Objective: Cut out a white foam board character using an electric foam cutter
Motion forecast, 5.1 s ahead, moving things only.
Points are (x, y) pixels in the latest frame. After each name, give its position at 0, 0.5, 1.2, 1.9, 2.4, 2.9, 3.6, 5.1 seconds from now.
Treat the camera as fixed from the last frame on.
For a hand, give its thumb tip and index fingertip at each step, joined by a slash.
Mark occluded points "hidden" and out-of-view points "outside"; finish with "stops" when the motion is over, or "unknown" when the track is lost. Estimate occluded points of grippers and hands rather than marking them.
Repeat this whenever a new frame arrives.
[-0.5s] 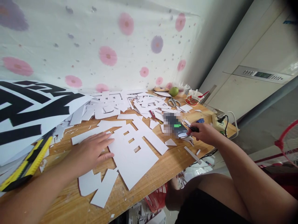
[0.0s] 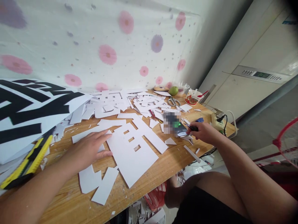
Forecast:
black utility knife: (194, 129) (194, 128) (193, 127) (195, 128) (194, 127) (192, 128) (192, 127) (172, 138)
left hand: (112, 150)/(111, 136) (112, 150)/(110, 135) (112, 150)/(110, 135) (117, 156)/(122, 151) (118, 168)/(129, 168) (117, 168)/(129, 163) (117, 168)/(126, 166) (116, 165)/(124, 164)
right hand: (191, 132)/(188, 134) (191, 133)/(188, 134) (191, 132)/(188, 133) (192, 132)/(189, 134) (191, 132)/(188, 133) (190, 131)/(187, 133) (190, 131)/(187, 132) (160, 142)/(161, 134)

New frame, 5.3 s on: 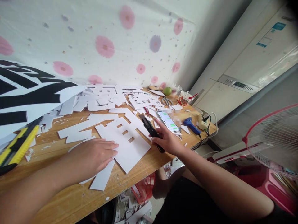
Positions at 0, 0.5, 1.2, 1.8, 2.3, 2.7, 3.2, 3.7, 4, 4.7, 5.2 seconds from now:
black utility knife: (153, 133) (183, 120) (154, 136) (143, 147) (143, 143) (146, 140) (144, 141) (141, 140) (142, 139) (145, 138) (144, 136)
left hand: (110, 157)/(118, 156) (105, 155)/(117, 157) (109, 148)/(114, 152) (105, 151)/(119, 157) (105, 155)/(121, 158) (104, 156)/(119, 164) (102, 160)/(119, 167) (104, 160)/(122, 166) (103, 163)/(120, 167) (97, 160)/(120, 165) (100, 161)/(123, 165)
right hand: (151, 139)/(149, 122) (170, 118)/(166, 109) (144, 137)/(142, 131) (132, 150)/(136, 149) (126, 152)/(133, 146) (129, 144)/(137, 146) (126, 148)/(135, 150) (122, 149)/(131, 146) (124, 147)/(131, 147) (128, 145)/(135, 147) (128, 145)/(134, 145)

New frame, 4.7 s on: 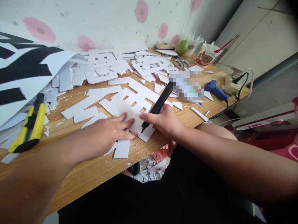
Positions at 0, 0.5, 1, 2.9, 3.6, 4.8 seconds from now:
black utility knife: (158, 106) (157, 105) (161, 101) (157, 108) (158, 107) (157, 101)
right hand: (138, 116)/(147, 118) (139, 115)/(146, 116) (143, 111)/(149, 111) (138, 114)/(148, 115) (138, 114)/(149, 118) (138, 116)/(149, 115)

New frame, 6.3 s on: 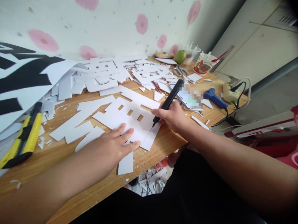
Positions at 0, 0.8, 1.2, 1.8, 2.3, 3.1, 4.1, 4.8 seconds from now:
black utility knife: (168, 102) (213, 115) (164, 149) (175, 138) (184, 112) (171, 127) (168, 134) (170, 141)
left hand: (112, 149)/(139, 143) (126, 141)/(137, 136) (133, 145)/(135, 136) (135, 152)/(138, 144) (136, 156)/(138, 144) (134, 157)/(140, 144) (137, 156)/(142, 143) (143, 168)/(141, 145)
right hand: (151, 111)/(158, 111) (180, 117)/(177, 104) (147, 159)/(148, 133) (154, 128)/(157, 114) (153, 121)/(162, 118) (142, 130)/(144, 125) (142, 138)/(140, 129) (143, 138)/(137, 133)

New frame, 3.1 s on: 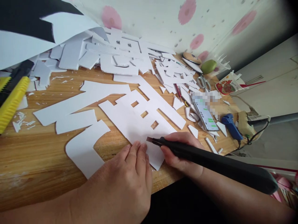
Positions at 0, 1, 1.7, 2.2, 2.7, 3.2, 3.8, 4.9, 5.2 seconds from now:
black utility knife: (210, 161) (205, 172) (204, 181) (217, 192) (247, 176) (210, 160) (207, 159) (235, 188) (259, 155)
left hand: (142, 176)/(150, 157) (146, 175)/(152, 156) (145, 186)/(150, 157) (142, 176)/(146, 157) (145, 172)/(146, 157) (144, 171)/(149, 156) (147, 176)/(153, 155) (142, 169)/(153, 155) (145, 174)/(151, 156)
right hand: (161, 145)/(166, 140) (159, 154)/(163, 147) (161, 157)/(158, 151) (168, 164)/(168, 158) (187, 157)/(189, 150) (165, 147)/(167, 140) (163, 147)/(163, 140) (178, 163)/(176, 158) (200, 152)/(199, 145)

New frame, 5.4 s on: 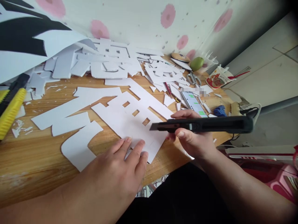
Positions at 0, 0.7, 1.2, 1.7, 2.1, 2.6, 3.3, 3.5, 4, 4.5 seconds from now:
black utility knife: (205, 125) (166, 104) (166, 104) (164, 104) (163, 102) (163, 102) (164, 101) (163, 101) (164, 100) (166, 104)
right hand: (176, 132)/(174, 118) (143, 118)/(149, 119) (139, 122)/(146, 122) (136, 126)/(144, 124) (139, 120)/(146, 123) (140, 118)/(146, 120) (140, 119)/(147, 120) (140, 118)/(148, 119) (142, 117)/(148, 118) (140, 121)/(147, 122)

